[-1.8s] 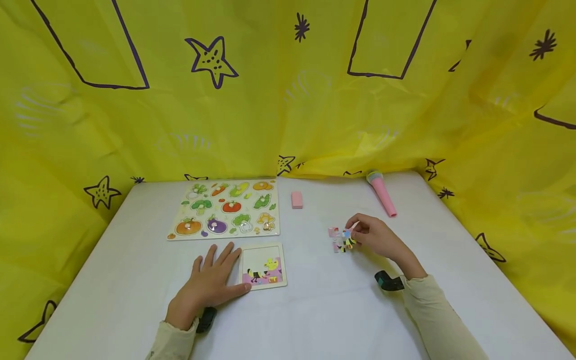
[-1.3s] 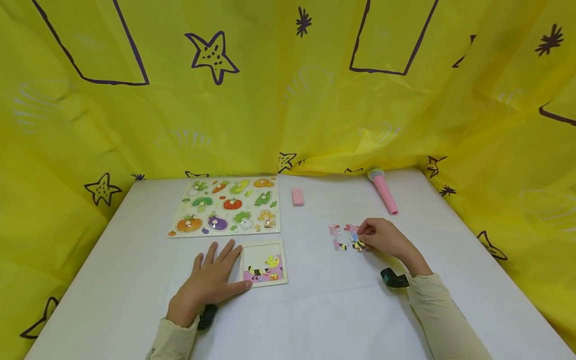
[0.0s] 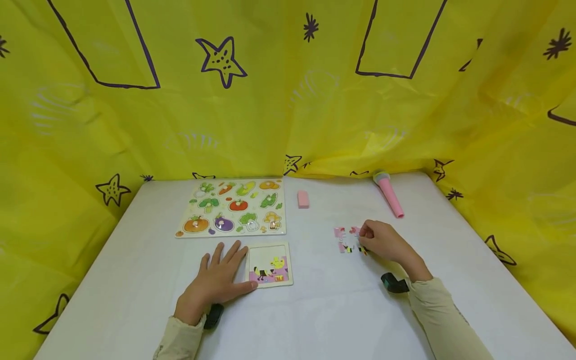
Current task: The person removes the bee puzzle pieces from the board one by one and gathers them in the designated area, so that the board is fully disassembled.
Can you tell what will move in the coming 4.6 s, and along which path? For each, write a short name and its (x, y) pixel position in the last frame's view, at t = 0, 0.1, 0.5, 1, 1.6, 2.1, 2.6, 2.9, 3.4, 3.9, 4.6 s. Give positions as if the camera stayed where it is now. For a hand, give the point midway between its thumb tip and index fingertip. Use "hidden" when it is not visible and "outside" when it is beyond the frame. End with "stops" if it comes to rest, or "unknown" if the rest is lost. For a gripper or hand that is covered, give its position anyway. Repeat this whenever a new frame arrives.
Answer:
puzzle piece with yellow bee face: (278, 263) (278, 263) (278, 263) (278, 263) (277, 263) (278, 262) (278, 262) (277, 262) (277, 262) (286, 256) (329, 246)
small thin white stick: (354, 235) (353, 234) (325, 243) (287, 255) (284, 260) (281, 256) (278, 253) (278, 253) (276, 256) (290, 248) hidden
right hand: (364, 241) (359, 239) (327, 244) (292, 259) (281, 266) (280, 265) (279, 265) (279, 265) (279, 266) (290, 257) (336, 246)

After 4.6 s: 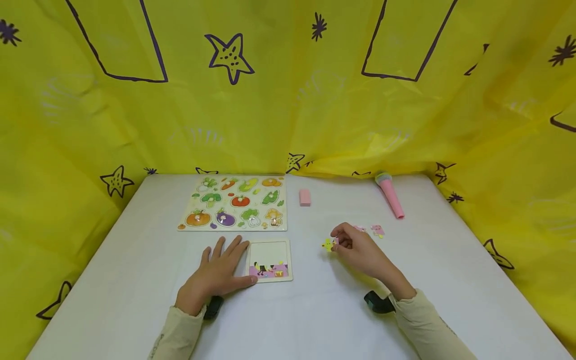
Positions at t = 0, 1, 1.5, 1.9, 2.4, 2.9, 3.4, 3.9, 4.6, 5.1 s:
puzzle piece with yellow bee face: (329, 244) (381, 241) (382, 245) stops
small thin white stick: hidden (389, 235) (390, 239) (390, 239) (364, 235) (337, 230) (292, 241) (268, 253) hidden hidden
right hand: (336, 244) (388, 239) (389, 245) (389, 245) (376, 238) (331, 234) (288, 247) (265, 260) (259, 271) (258, 270)

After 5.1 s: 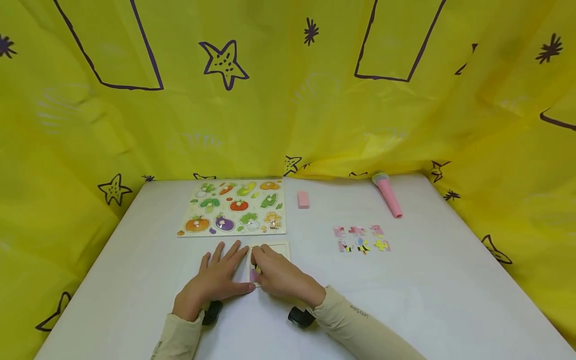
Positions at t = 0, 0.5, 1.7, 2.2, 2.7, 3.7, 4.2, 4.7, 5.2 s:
pink corner puzzle piece with bee tail: (255, 273) (259, 273) (337, 262) (351, 262) stops
right hand: (259, 273) (263, 269) (342, 258) (357, 261) (356, 260) (271, 276) (273, 281) (270, 278) (272, 275)

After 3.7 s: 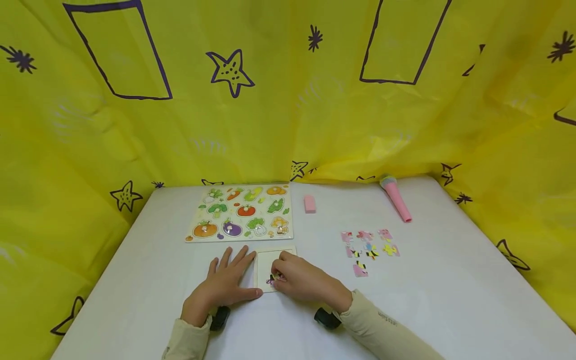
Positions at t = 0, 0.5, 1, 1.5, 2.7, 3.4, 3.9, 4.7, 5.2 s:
pink edge puzzle piece with bee legs: (272, 280) (273, 281) (274, 281) (275, 282) (355, 265) (381, 269) stops
small thin white stick: hidden hidden hidden hidden hidden (391, 260) (392, 259) (336, 256) (296, 264)
right hand: (278, 282) (280, 286) (277, 284) (279, 281) (363, 264) (388, 267) (389, 268) (338, 260) (298, 272)

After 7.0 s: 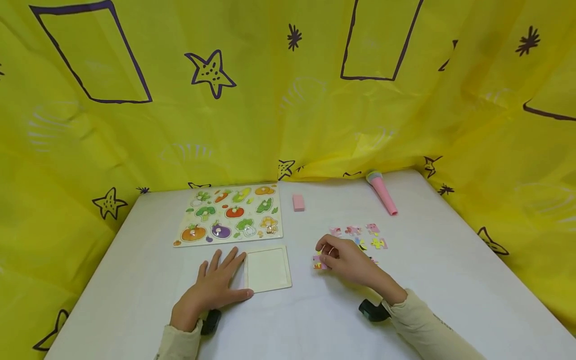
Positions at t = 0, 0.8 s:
pink corner puzzle piece with honey pot: (320, 263) (373, 258)
small thin white stick: (329, 251) (377, 246)
right hand: (323, 256) (375, 251)

